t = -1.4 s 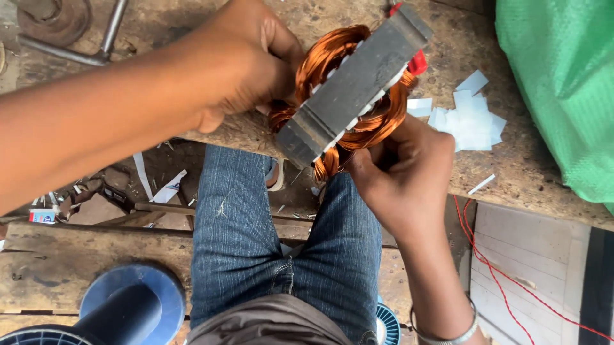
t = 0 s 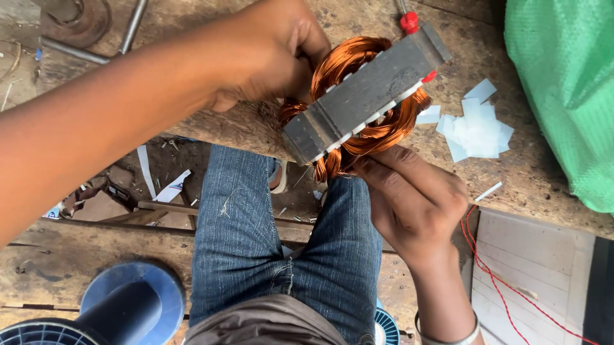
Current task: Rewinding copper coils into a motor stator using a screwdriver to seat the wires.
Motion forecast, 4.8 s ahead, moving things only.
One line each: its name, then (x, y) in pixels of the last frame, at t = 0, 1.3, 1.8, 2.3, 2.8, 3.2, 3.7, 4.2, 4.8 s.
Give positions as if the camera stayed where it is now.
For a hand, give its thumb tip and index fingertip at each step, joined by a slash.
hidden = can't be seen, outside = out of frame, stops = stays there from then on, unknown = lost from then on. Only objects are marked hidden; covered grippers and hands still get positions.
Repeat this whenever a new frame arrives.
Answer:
left hand: (314, 102)/(334, 90) (315, 111)/(324, 96) (314, 109)/(336, 92) (310, 101)/(338, 89) (319, 104)/(339, 94) (317, 109)/(335, 99) (327, 105)/(337, 92) (344, 95)/(347, 85) (346, 90)/(350, 81)
right hand: (369, 169)/(364, 159) (360, 155)/(376, 155) (341, 194)/(377, 159) (320, 204)/(357, 173) (352, 182)/(367, 164) (362, 164)/(367, 173) (366, 175)/(360, 181) (355, 181)/(360, 200) (366, 192)/(370, 189)

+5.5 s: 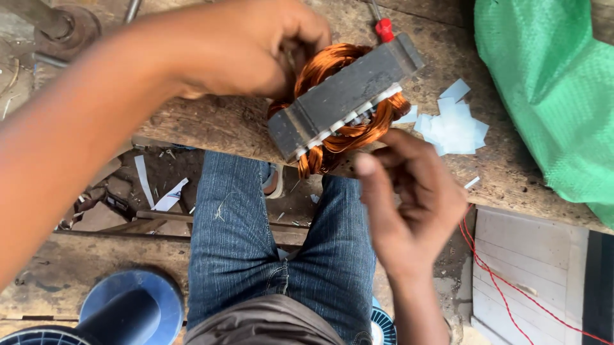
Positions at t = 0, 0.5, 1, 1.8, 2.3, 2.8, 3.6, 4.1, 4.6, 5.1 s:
motor stator with copper coils: (344, 98) (345, 98) (350, 98) (346, 99) (354, 102) (350, 108) (364, 111) (361, 103) stops
left hand: (279, 98)/(316, 88) (310, 90)/(322, 80) (307, 93)/(304, 89) (295, 102)/(306, 85) (303, 96)/(321, 91) (297, 87)/(310, 74) (310, 110)/(324, 103) (305, 109)/(330, 94) (312, 112)/(345, 97) (311, 109)/(339, 97)
right hand: (372, 157)/(383, 140) (357, 142)/(359, 144) (355, 131)/(364, 148) (342, 148)/(344, 148) (347, 152)/(348, 146) (338, 151)/(346, 146) (345, 162)/(348, 154) (393, 163)/(379, 163) (369, 184)/(363, 150) (365, 197)/(356, 166)

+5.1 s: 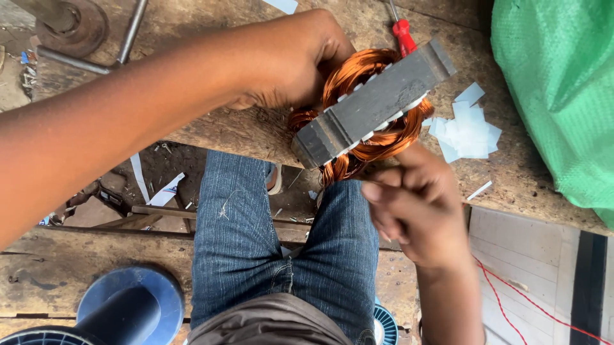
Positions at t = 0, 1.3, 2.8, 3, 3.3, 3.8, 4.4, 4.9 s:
left hand: (323, 106)/(352, 94) (335, 88)/(342, 82) (315, 106)/(351, 99) (315, 93)/(338, 85) (315, 93)/(331, 79) (317, 104)/(335, 81) (317, 107)/(343, 96) (304, 81)/(324, 70)
right hand: (380, 195)/(372, 164) (380, 174)/(372, 166) (365, 145)/(370, 138) (368, 144)/(370, 138) (364, 144)/(364, 136) (365, 152)/(374, 160) (361, 152)/(370, 140) (358, 157)/(370, 156)

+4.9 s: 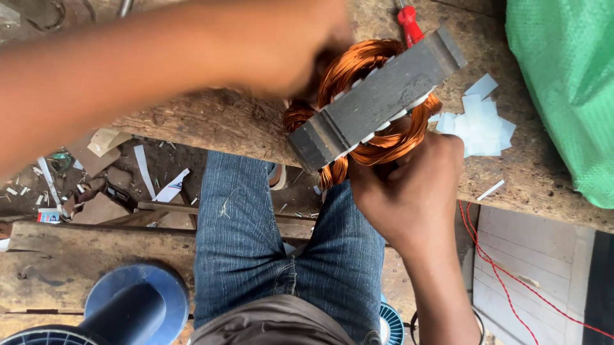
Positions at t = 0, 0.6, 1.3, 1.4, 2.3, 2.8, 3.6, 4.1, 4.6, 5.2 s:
motor stator with copper coils: (377, 100) (373, 94) (372, 89) (370, 94) (376, 93) (375, 95) (372, 94) (377, 88) (366, 88) (377, 89)
left hand: (305, 76)/(326, 64) (321, 98)/(331, 89) (311, 100)/(327, 85) (311, 96)/(328, 85) (316, 104)/(329, 94) (322, 103)/(340, 83) (346, 75)/(362, 74) (325, 91)/(359, 72) (329, 95)/(365, 62) (312, 32)/outside
right hand: (362, 158)/(375, 157) (356, 155)/(363, 140) (364, 149)/(369, 140) (365, 151)/(370, 148) (363, 159)/(373, 163) (366, 164)/(371, 157) (364, 162)/(365, 156) (500, 155)/(493, 129) (483, 112)/(505, 95) (464, 98)/(481, 67)

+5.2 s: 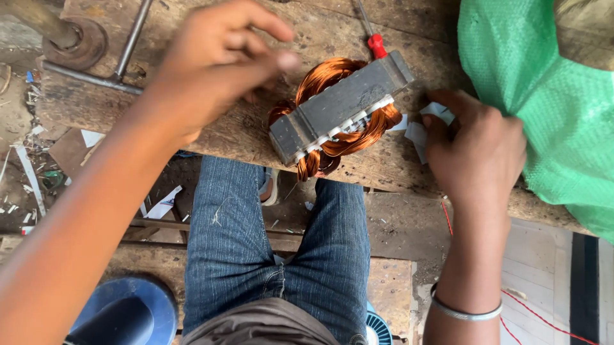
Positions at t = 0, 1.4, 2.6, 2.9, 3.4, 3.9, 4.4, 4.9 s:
motor stator with copper coils: (341, 108) (341, 108) (341, 108) (341, 108) (348, 112) (349, 114) (348, 110) (353, 113)
small white insulation paper piece: hidden (473, 146) (333, 219) hidden hidden hidden hidden hidden
left hand: (292, 66)/(291, 38) (280, 203)/(277, 191) (317, 220)/(322, 215) (270, 69)/(268, 69) (306, 106)/(332, 96) (301, 111)/(331, 101) (306, 110)/(329, 96) (312, 113)/(333, 100)
right hand: (428, 118)/(441, 91) (465, 145)/(468, 144) (335, 232)/(343, 212) (357, 158)/(361, 160) (346, 164)/(351, 157) (345, 160)/(350, 153) (347, 161)/(349, 153) (341, 168)/(348, 164)

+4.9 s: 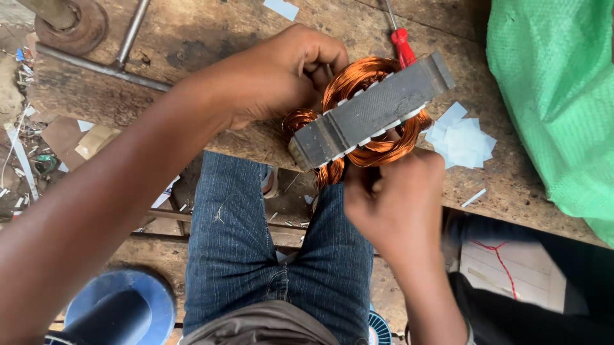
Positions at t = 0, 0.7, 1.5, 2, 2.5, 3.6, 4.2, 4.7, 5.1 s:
motor stator with copper coils: (371, 111) (368, 110) (363, 105) (362, 102) (355, 109) (408, 84) (406, 97) (405, 86) (407, 92)
left hand: (324, 109)/(348, 96) (316, 111)/(339, 103) (314, 108)/(334, 93) (335, 108)/(351, 102) (310, 120)/(338, 112) (456, 102)/(445, 54) (456, 106)/(443, 67) (473, 98)/(455, 55) (469, 106)/(457, 65)
right hand: (355, 169)/(362, 165) (362, 167)/(363, 169) (348, 176)/(354, 167) (359, 171)/(359, 170) (354, 182)/(354, 168) (386, 172)/(388, 163) (392, 168)/(396, 166) (359, 163)/(365, 179) (376, 164)/(370, 161)

